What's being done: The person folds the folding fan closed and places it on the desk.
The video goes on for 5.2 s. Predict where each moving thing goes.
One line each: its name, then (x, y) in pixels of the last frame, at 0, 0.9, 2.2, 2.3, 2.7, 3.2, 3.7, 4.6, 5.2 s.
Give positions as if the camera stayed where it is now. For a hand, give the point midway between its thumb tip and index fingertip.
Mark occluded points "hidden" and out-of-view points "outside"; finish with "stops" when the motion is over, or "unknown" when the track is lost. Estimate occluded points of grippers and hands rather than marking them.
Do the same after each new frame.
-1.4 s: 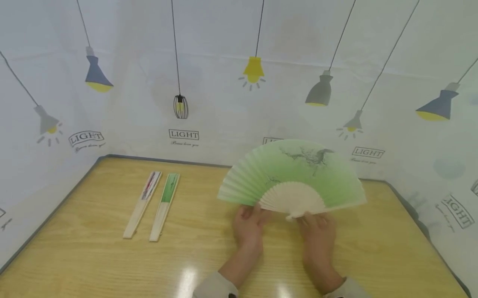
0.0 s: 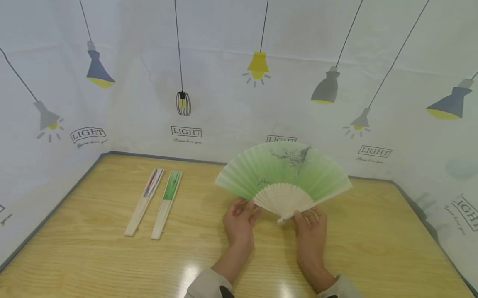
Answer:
green folding fan: (284, 180) (280, 182) (276, 186) (276, 185) (274, 187) (273, 189) (272, 190) (270, 193) (268, 195)
right hand: (300, 205) (297, 203) (292, 202) (291, 202) (289, 202) (286, 203) (283, 204) unknown

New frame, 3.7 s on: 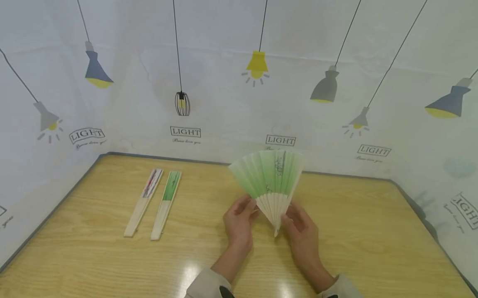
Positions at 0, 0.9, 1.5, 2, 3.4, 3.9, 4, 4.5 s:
green folding fan: (271, 190) (269, 193) (268, 195) (268, 196) stops

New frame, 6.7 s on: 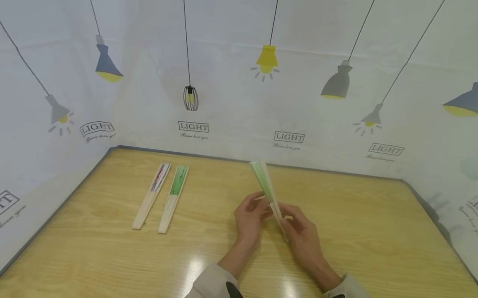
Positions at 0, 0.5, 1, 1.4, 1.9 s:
green folding fan: (272, 201) (270, 199) (251, 195) (229, 204) (210, 207)
left hand: (266, 193) (267, 194) (250, 189) (227, 196) (209, 200)
right hand: (278, 210) (276, 209) (256, 196) (232, 197) (216, 200)

